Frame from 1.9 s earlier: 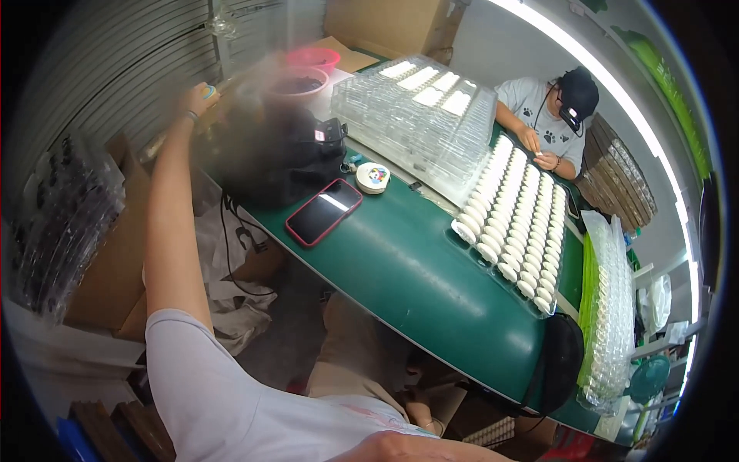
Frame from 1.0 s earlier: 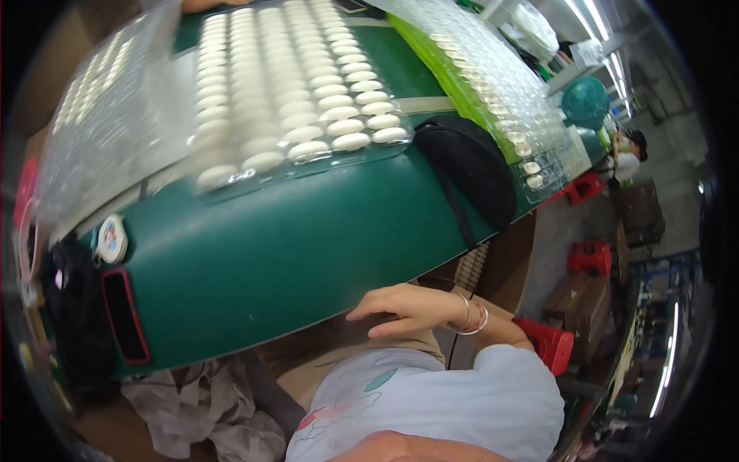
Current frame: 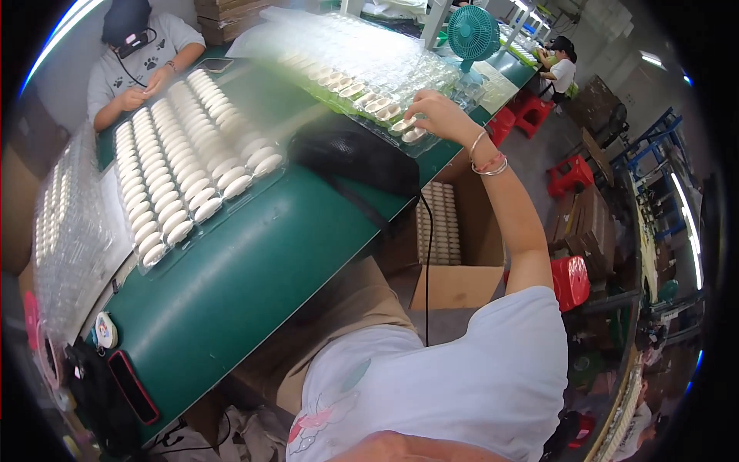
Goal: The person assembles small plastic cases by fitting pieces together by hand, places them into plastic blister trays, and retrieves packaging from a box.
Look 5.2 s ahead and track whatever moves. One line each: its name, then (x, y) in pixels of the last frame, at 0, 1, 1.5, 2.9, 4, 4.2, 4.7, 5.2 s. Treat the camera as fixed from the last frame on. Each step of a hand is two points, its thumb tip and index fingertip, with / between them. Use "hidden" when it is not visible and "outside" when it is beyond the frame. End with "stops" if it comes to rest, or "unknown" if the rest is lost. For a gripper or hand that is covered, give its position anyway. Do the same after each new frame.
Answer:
white oval case shell: (237, 187) (237, 187) (239, 185) (218, 236) (218, 240) (222, 238) (226, 244) (232, 241)
white molded case insert: (402, 126) (247, 147) (244, 150) (220, 229) (220, 238) (223, 237) (226, 243) (232, 240)
left hand: (272, 406)/(272, 400) (234, 187)/(231, 180) (238, 189)/(231, 187) (231, 240)/(214, 224) (217, 243)/(215, 232) (222, 244)/(221, 234) (225, 243)/(229, 240) (227, 245)/(233, 242)
right hand: (418, 123)/(413, 117) (259, 146)/(253, 150) (254, 148)/(247, 152) (235, 219)/(228, 216) (229, 237)/(222, 231) (228, 231)/(223, 232) (231, 235)/(229, 238) (232, 229)/(232, 230)

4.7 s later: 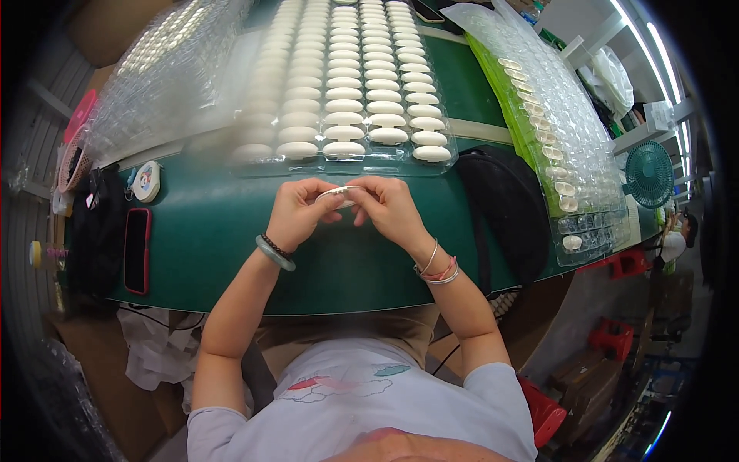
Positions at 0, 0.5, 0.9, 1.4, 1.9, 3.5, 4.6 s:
white oval case shell: (338, 198) (345, 197) (369, 167) (388, 148) stops
white molded case insert: (338, 194) (345, 195) (369, 165) (388, 147) stops
white oval case shell: (431, 154) (431, 154) (431, 154) (429, 153) (427, 153) (360, 207) (351, 200)
white molded case insert: (567, 203) (567, 203) (567, 203) (567, 203) (567, 203) (557, 197) (357, 204)
left hand: (338, 195)/(343, 193) (336, 196)/(343, 195) (334, 185)/(334, 176) (317, 174)/(317, 171) (326, 181)/(325, 179) (341, 196)/(349, 204) (334, 186)/(346, 186)
right hand: (350, 192)/(344, 192) (355, 187)/(353, 186) (385, 161)/(383, 161) (410, 135)/(410, 131) (438, 156)/(435, 147) (568, 200)/(568, 194) (371, 196)/(370, 192)

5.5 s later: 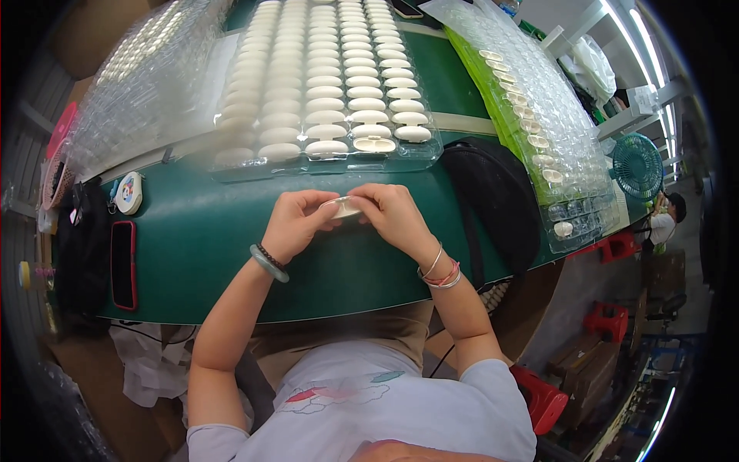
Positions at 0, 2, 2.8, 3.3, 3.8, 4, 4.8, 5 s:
white oval case shell: (344, 207) (417, 144) stops
white molded case insert: (345, 206) (417, 144) stops
white oval case shell: (409, 118) (409, 133) (357, 227) (355, 220) (350, 215) stops
right hand: (356, 201)/(352, 196) (421, 133)/(415, 129) (418, 233)/(418, 219) (573, 234)/(566, 221) (566, 232)/(567, 225) (565, 230)/(567, 226) (570, 237)/(560, 229) (570, 235)/(567, 228)

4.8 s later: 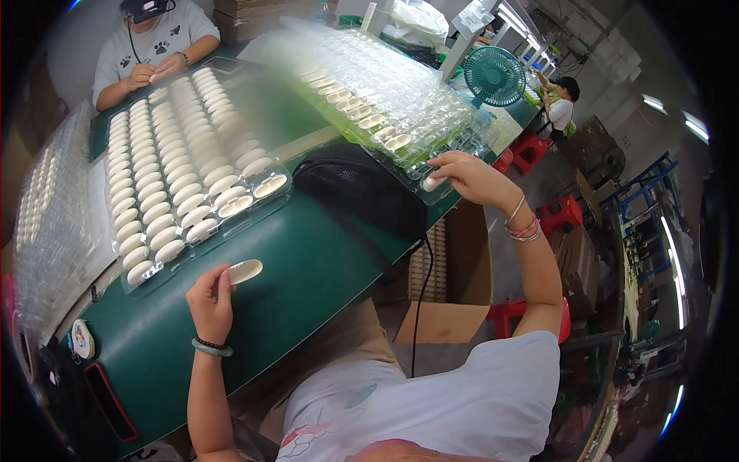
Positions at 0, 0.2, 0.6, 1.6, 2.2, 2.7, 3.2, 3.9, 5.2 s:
white oval case shell: (244, 271) (246, 271) (250, 267) (231, 266) (225, 267) (228, 266) (233, 271) (258, 171) (262, 177)
white molded case insert: (433, 181) (435, 182) (417, 180) (225, 265) (223, 264) (226, 264) (231, 270) (257, 171) (262, 177)
white oval case shell: (256, 166) (256, 166) (256, 166) (256, 166) (256, 166) (256, 166) (256, 166) (256, 166) (239, 160)
left hand: (226, 274)/(228, 267) (227, 273)/(230, 267) (229, 269)/(236, 266) (208, 264)/(223, 258) (203, 264)/(220, 257) (214, 267)/(219, 260) (221, 273)/(223, 264) (214, 268)/(213, 260) (243, 163)/(239, 152)
right hand: (447, 180)/(434, 179) (446, 178)/(439, 175) (426, 171)/(424, 168) (242, 256)/(234, 251) (243, 263)/(233, 259) (239, 268)/(232, 262) (236, 262)/(229, 265) (268, 160)/(266, 156) (399, 143)/(392, 136)

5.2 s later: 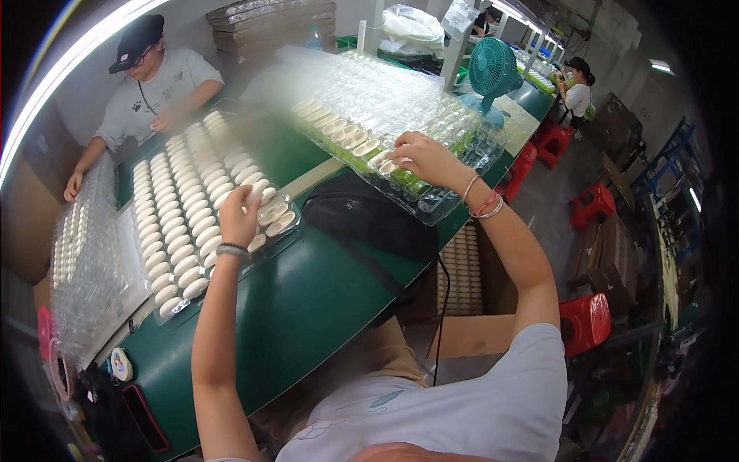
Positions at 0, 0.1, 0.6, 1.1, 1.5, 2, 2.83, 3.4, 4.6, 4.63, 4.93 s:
white oval case shell: (253, 200) (253, 207) (240, 286) (236, 289) (239, 290) (242, 291) (237, 296) (236, 295) (243, 297) stops
white molded case insert: (390, 165) (393, 165) (350, 178) (256, 256) (258, 257) (257, 263) (239, 291) (240, 291) (245, 294) stops
left hand: (257, 203)/(252, 192) (252, 214)/(248, 203) (231, 284)/(237, 274) (224, 284)/(238, 278) (228, 284)/(245, 280) (227, 284)/(246, 279) (219, 284)/(244, 282) (219, 284)/(245, 281) (247, 294)/(247, 288) stops
right hand: (401, 165)/(393, 160) (402, 167)/(395, 161) (360, 179)/(351, 179) (257, 259)/(241, 246) (255, 256)/(249, 246) (256, 256)/(250, 255) (253, 290)/(244, 285) (253, 291)/(241, 286) (252, 284)/(246, 287) stops

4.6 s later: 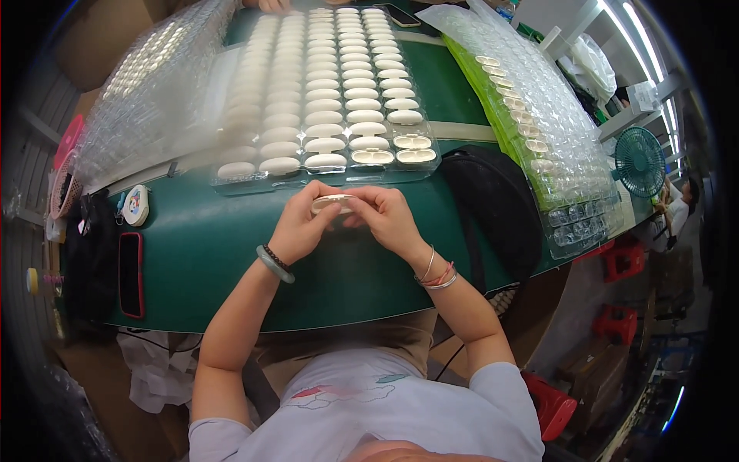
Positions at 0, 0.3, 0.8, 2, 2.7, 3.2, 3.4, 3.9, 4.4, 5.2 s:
white oval case shell: (330, 206) (331, 206) (344, 201) (408, 129) stops
white molded case insert: (331, 203) (332, 203) (344, 200) (408, 129) stops
white oval case shell: (368, 143) (368, 143) (368, 143) (372, 143) (375, 135) (358, 201) (357, 202) (354, 205) (348, 209) (355, 209)
white molded case insert: (540, 166) (540, 166) (540, 166) (540, 166) (535, 163) (537, 166) (539, 164) (464, 198) (352, 203) (357, 206)
left hand: (339, 205)/(339, 198) (338, 206)/(339, 200) (330, 199)/(335, 193) (369, 144)/(368, 135) (358, 143)/(358, 134) (339, 185)/(357, 182) (338, 187)/(360, 187) (333, 182)/(364, 195) (331, 182)/(363, 198) (349, 205)/(360, 200)
right hand: (350, 199)/(340, 196) (353, 199)/(343, 194) (357, 196)/(353, 193) (445, 142)/(445, 132) (549, 164)/(545, 157) (547, 169)/(547, 164) (547, 170)/(547, 164) (484, 215)/(483, 201) (374, 217)/(365, 204) (368, 208)/(362, 199)

